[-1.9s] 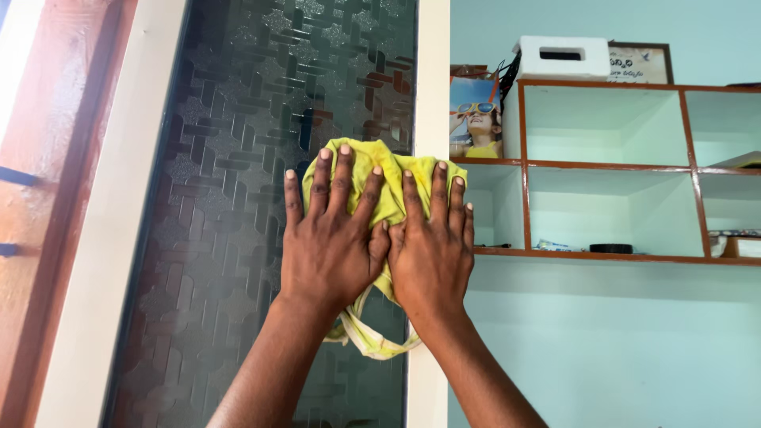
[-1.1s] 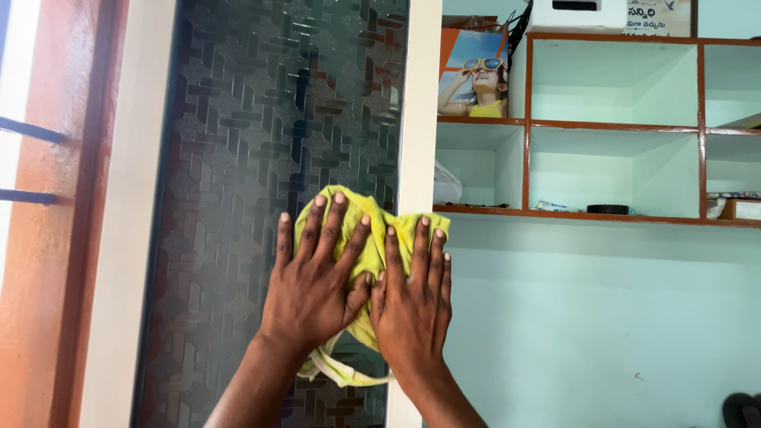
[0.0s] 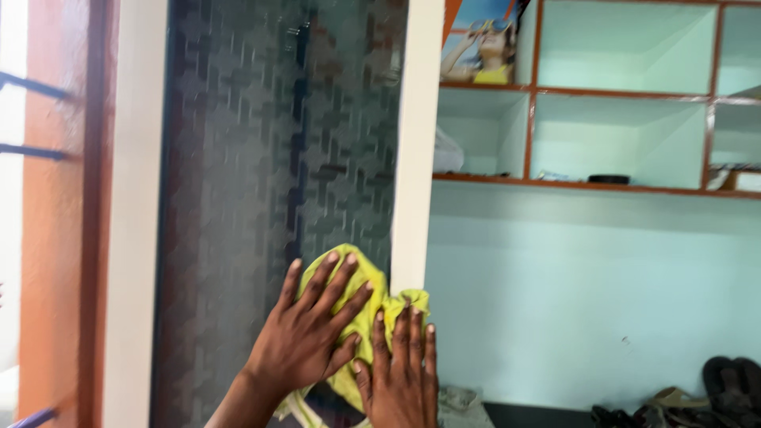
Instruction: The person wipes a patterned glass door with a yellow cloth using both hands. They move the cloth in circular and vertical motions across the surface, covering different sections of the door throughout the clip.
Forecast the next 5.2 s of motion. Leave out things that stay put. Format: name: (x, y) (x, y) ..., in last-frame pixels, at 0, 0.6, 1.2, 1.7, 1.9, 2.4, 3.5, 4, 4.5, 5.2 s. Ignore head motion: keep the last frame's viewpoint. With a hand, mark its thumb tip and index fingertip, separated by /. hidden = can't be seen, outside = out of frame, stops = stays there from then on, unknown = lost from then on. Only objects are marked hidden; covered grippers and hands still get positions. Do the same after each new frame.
yellow cloth: (357, 323) (307, 308) (246, 180) (205, 123) (192, 116) (181, 132) (189, 201) (183, 239) (173, 255) (147, 340)
left hand: (358, 335)/(366, 282) (315, 330)/(346, 274) (246, 180)/(258, 120) (181, 106)/(156, 72) (170, 114)/(139, 36) (160, 137)/(108, 65) (163, 224)/(110, 163) (158, 260)/(108, 204) (151, 280)/(104, 225) (138, 373)/(108, 321)
right hand: (356, 359)/(381, 313) (283, 368)/(324, 315) (234, 230)/(259, 178) (218, 125)/(218, 99) (202, 103)/(222, 59) (162, 85)/(184, 40) (158, 167)/(164, 116) (156, 207)/(163, 158) (149, 223)/(152, 177) (133, 312)/(131, 263)

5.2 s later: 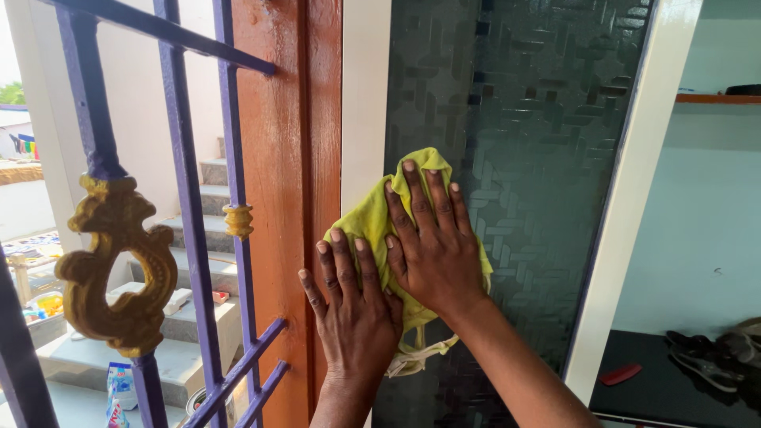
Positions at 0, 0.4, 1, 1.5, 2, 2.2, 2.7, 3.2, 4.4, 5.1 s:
yellow cloth: (402, 259) (409, 296) (462, 313) (509, 284) (539, 241) (547, 218) (554, 178) (530, 85) outside outside
left hand: (384, 289)/(355, 241) (395, 330)/(369, 285) (452, 339)/(411, 307) (505, 307)/(455, 279) (535, 261)/(484, 233) (544, 243)/(493, 212) (548, 201)/(503, 155) (528, 105)/(482, 50) outside outside
right hand: (391, 233)/(389, 184) (394, 280)/(388, 236) (439, 304)/(413, 272) (485, 270)/(452, 243) (511, 227)/(490, 180) (523, 199)/(509, 149) (539, 150)/(532, 92) (515, 45)/outside outside outside

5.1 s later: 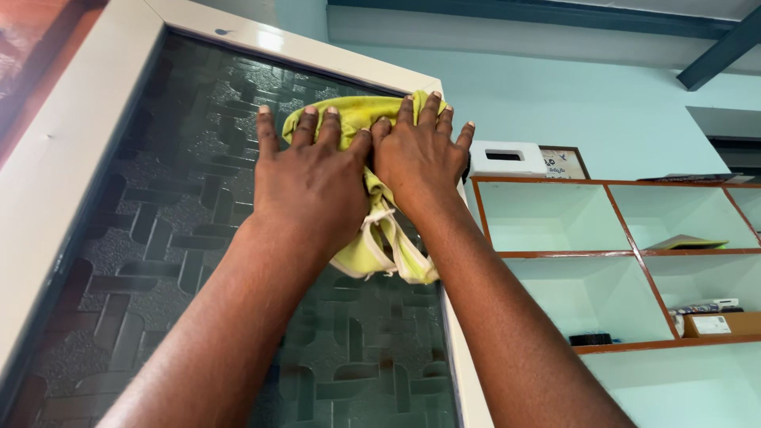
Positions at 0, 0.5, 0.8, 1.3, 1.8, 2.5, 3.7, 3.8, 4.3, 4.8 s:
yellow cloth: (369, 172) (399, 222) (404, 256) (416, 307) (438, 395) outside outside outside outside outside
left hand: (352, 174)/(367, 122) (384, 225)/(416, 187) (384, 263)/(418, 218) (395, 316)/(431, 258) (406, 414)/(448, 338) outside outside outside outside outside
right hand: (385, 122)/(413, 95) (424, 185)/(452, 150) (432, 216)/(462, 176) (444, 266)/(474, 221) (458, 348)/(494, 285) outside/(524, 388) outside outside outside outside

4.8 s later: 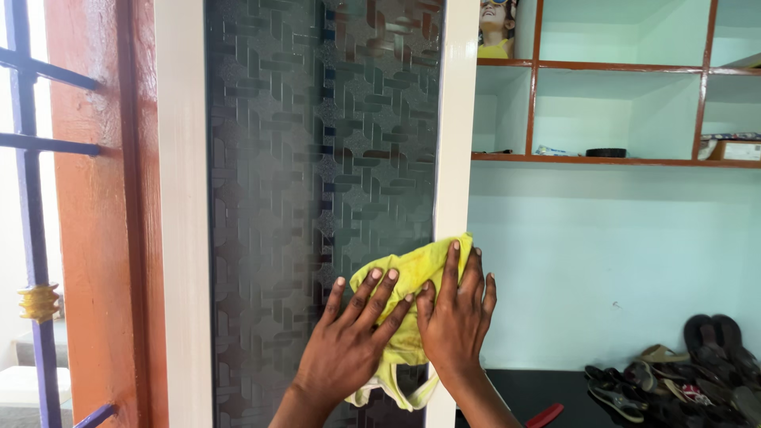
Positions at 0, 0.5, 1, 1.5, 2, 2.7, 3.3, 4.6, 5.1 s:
yellow cloth: (404, 315) (398, 357) (398, 376) (398, 402) (400, 424) outside outside (273, 288) (203, 318)
left hand: (375, 330)/(409, 296) (382, 377)/(399, 335) (385, 410)/(398, 359) outside/(396, 390) outside/(396, 412) outside outside (246, 319)/(243, 259) (165, 366)/(155, 305)
right hand: (429, 284)/(458, 245) (424, 327)/(452, 289) (420, 353)/(448, 317) (421, 383)/(448, 348) (419, 408)/(447, 370) outside/(445, 418) outside (280, 279)/(298, 225) (173, 321)/(174, 261)

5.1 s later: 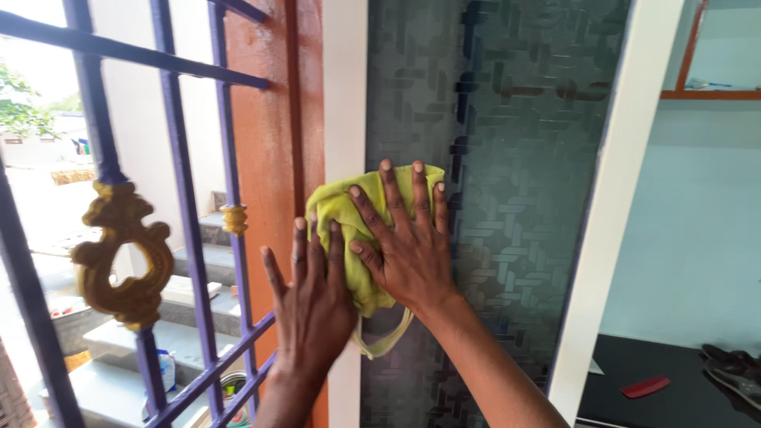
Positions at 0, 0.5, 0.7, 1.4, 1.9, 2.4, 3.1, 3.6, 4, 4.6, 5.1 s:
yellow cloth: (372, 244) (354, 281) (350, 302) (353, 357) (350, 382) (353, 401) (369, 422) (413, 413) (459, 395) (534, 390) outside
left hand: (340, 282)/(331, 229) (339, 322)/(321, 274) (338, 345)/(322, 296) (338, 400)/(326, 349) (342, 414)/(328, 378) outside/(330, 405) outside/(343, 425) outside/(393, 421) outside/(445, 404) outside/(513, 399) outside
right hand: (351, 244)/(351, 190) (336, 271)/(330, 226) (334, 294)/(329, 250) (334, 354)/(329, 313) (335, 383)/(331, 343) (340, 409)/(333, 371) outside/(344, 397) (404, 419)/(383, 389) (457, 403)/(437, 370) (546, 383)/(555, 343) outside/(540, 406)

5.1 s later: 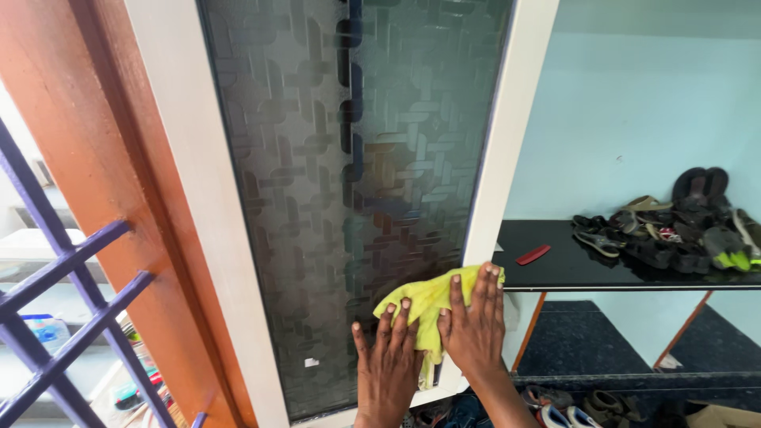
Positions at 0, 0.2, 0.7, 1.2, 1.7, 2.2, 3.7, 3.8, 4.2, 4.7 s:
yellow cloth: (435, 311) (430, 316) (361, 329) (292, 368) (290, 401) outside (422, 410) (426, 404) (432, 365) (445, 288)
left hand: (425, 353)/(412, 321) (416, 358)/(409, 325) (335, 368)/(333, 334) (275, 410)/(265, 380) outside/(257, 405) outside (391, 413)/(385, 420) (395, 407)/(388, 417) (404, 370)/(391, 370) (460, 291)/(433, 265)
right hand: (445, 307)/(455, 273) (441, 313)/(456, 279) (363, 331)/(387, 293) (291, 375)/(293, 336) (291, 412)/(286, 378) outside/(302, 411) (444, 410)/(433, 393) (449, 407)/(438, 386) (449, 366)/(444, 342) (465, 289)/(463, 255)

